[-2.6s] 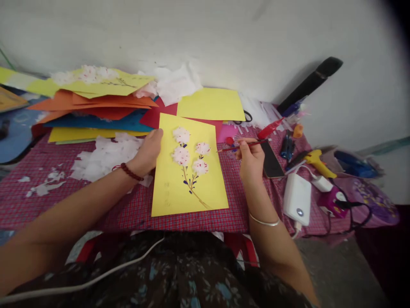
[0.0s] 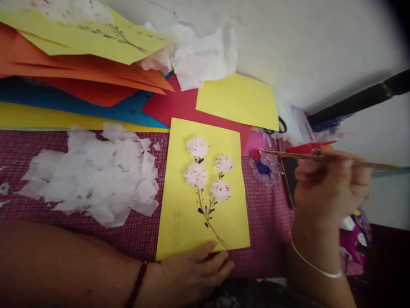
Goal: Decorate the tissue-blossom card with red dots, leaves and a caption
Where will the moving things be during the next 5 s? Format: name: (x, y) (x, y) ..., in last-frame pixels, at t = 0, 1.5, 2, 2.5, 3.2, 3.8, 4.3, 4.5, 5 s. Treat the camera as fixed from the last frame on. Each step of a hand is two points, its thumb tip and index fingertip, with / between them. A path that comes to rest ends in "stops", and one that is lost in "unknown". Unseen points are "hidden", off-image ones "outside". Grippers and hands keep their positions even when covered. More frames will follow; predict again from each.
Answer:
wooden paintbrush: (330, 159) (234, 161) (232, 160) (241, 157) (297, 145) (302, 167) (292, 172) (276, 175) (266, 171)
left hand: (211, 286)/(226, 275) (206, 287)/(227, 277) (205, 289)/(229, 274) (207, 285)/(227, 276) (213, 291)/(231, 284) (211, 288)/(232, 279) stops
right hand: (332, 152)/(322, 152) (240, 156)/(236, 158) (237, 160)/(232, 160) (243, 157)/(238, 157) (315, 144)/(305, 145) (315, 162)/(299, 165) (311, 168)/(295, 172) (289, 171)/(277, 174) (278, 168)/(268, 171)

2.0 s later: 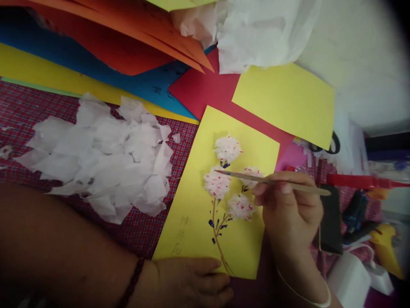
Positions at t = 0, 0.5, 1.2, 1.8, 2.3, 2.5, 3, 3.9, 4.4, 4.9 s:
wooden paintbrush: (272, 181) (288, 182) (405, 195) (367, 213) (354, 219) (331, 217) (313, 206) (363, 209) (354, 213) (324, 208)
left hand: outside/(226, 301) (200, 305)/(223, 301) outside outside outside outside/(227, 307) outside outside outside outside
right hand: (280, 184)/(273, 182) (291, 182)/(283, 180) outside (401, 217)/(362, 208) (396, 226)/(359, 220) (358, 222)/(332, 216) (338, 211)/(317, 207) (388, 210)/(361, 206) (380, 214)/(354, 211) (347, 208)/(323, 204)

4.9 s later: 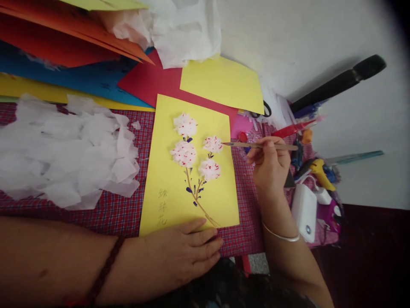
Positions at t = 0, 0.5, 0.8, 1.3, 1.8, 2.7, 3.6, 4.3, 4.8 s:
wooden paintbrush: (259, 145) (252, 147) (285, 142) (282, 143) (254, 148) (290, 140) (270, 157) (256, 158) (246, 161)
right hand: (269, 138)/(259, 144) (262, 142)/(253, 146) (292, 135)/(283, 140) (284, 138)/(276, 140) (259, 144)/(250, 147) (296, 135)/(286, 139) (281, 147)/(266, 157) (262, 151)/(249, 158) (254, 155)/(242, 159)

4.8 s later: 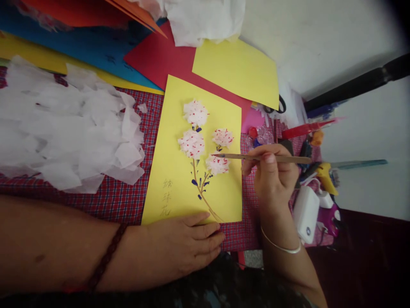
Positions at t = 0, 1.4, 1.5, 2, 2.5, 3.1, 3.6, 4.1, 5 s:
wooden paintbrush: (261, 157) (265, 169) (264, 168) (266, 170) (305, 162) (290, 138) (306, 153) (269, 174) (271, 170)
right hand: (272, 152)/(257, 155) (266, 164)/(248, 166) (262, 162)/(246, 165) (264, 163)/(249, 167) (310, 155)/(292, 155) (291, 134)/(283, 135) (322, 147)/(296, 151) (264, 169)/(246, 171) (268, 164)/(251, 167)

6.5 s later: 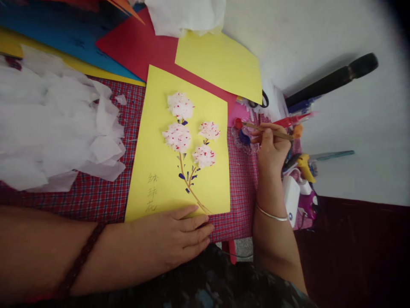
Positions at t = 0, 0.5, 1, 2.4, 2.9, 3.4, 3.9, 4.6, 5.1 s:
wooden paintbrush: (268, 131) (266, 156) (259, 156) (272, 148) (289, 138) (265, 129) (281, 144) (269, 148) (261, 154)
right hand: (268, 128)/(263, 127) (267, 148)/(251, 159) (253, 148)/(239, 159) (271, 137)/(256, 151) (292, 130)/(278, 135) (264, 126)/(258, 124) (286, 134)/(270, 144) (270, 137)/(253, 150) (255, 147)/(240, 157)

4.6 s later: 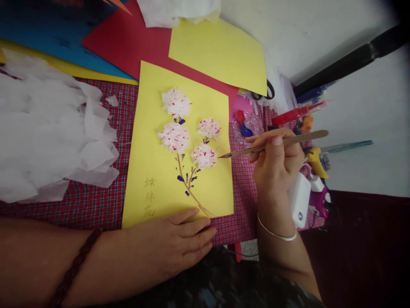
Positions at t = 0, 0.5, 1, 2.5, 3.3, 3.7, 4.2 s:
wooden paintbrush: (273, 145) (264, 154) (285, 147) (290, 131) (270, 125) (282, 122) (247, 129)
right hand: (274, 134)/(256, 148) (257, 146)/(240, 157) (294, 138)/(270, 150) (292, 127)/(282, 127) (274, 120)/(263, 119) (301, 104)/(269, 125) (258, 118)/(239, 132)

